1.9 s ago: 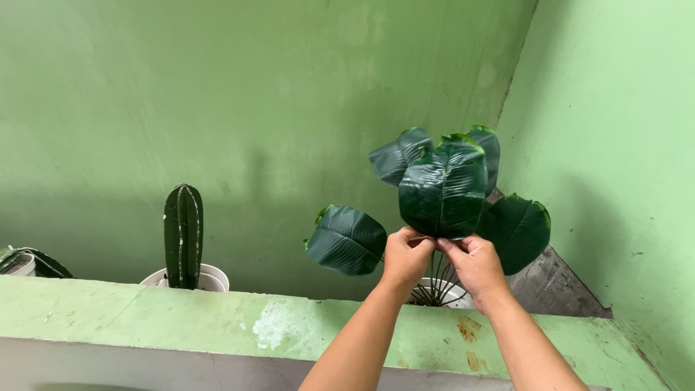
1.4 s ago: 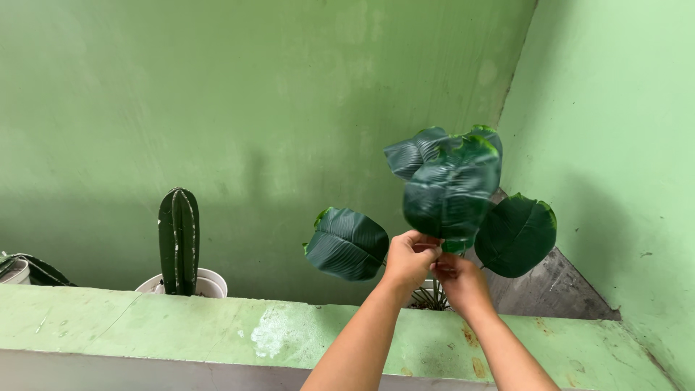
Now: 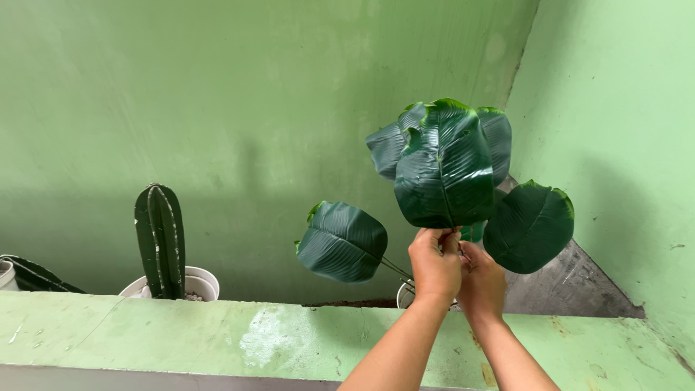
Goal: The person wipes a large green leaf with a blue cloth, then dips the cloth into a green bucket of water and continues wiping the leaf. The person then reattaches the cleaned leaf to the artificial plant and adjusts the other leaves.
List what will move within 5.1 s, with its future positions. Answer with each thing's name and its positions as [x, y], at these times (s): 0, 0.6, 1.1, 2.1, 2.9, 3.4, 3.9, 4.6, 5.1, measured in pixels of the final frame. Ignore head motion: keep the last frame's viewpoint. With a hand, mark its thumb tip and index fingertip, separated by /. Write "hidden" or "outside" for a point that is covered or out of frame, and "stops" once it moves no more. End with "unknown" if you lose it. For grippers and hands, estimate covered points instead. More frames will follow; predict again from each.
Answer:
large dark green artificial leaf: [443, 168] [468, 165] [486, 165] [520, 168] [576, 184] [548, 178] [540, 178] [605, 227] [539, 178]
ribbed gray-green artificial leaf: [393, 147] [393, 147] [426, 140] [395, 138] [372, 147] [395, 139] [415, 135] [346, 169] [364, 156]
left hand: [455, 234]/[455, 231] [442, 237]/[425, 220] [450, 228]/[444, 217] [419, 234]/[415, 225] [412, 231]/[414, 227] [426, 228]/[425, 224] [437, 211]/[430, 223] [398, 213]/[404, 227] [415, 214]/[416, 230]
right hand: [459, 260]/[454, 247] [462, 266]/[460, 251] [469, 267]/[465, 258] [478, 265]/[476, 257] [505, 266]/[503, 260] [491, 265]/[489, 256] [489, 256]/[485, 260] [525, 273]/[517, 273] [491, 256]/[484, 258]

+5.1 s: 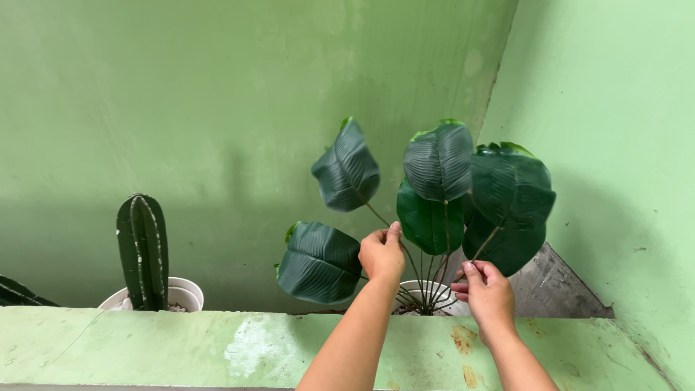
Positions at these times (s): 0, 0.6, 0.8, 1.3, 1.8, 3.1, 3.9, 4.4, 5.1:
large dark green artificial leaf: [511, 188] [522, 192] [515, 190] [505, 184] [489, 181] [555, 207] [606, 269] [577, 237] [506, 202]
ribbed gray-green artificial leaf: [345, 168] [348, 166] [363, 160] [380, 153] [405, 147] stops
left hand: [396, 224]/[397, 240] [395, 222]/[391, 231] [406, 224]/[403, 227] [415, 230]/[405, 243] [448, 243]/[442, 232] [469, 290]/[480, 289] [468, 306]/[482, 301] [468, 299]/[467, 283] [420, 253]/[408, 236]
right hand: [469, 264]/[463, 266] [472, 265]/[466, 267] [470, 264]/[464, 268] [462, 260]/[458, 263] [455, 261]/[454, 260] [503, 271]/[500, 258] [510, 276]/[512, 284] [490, 264]/[485, 263] [448, 251]/[444, 252]

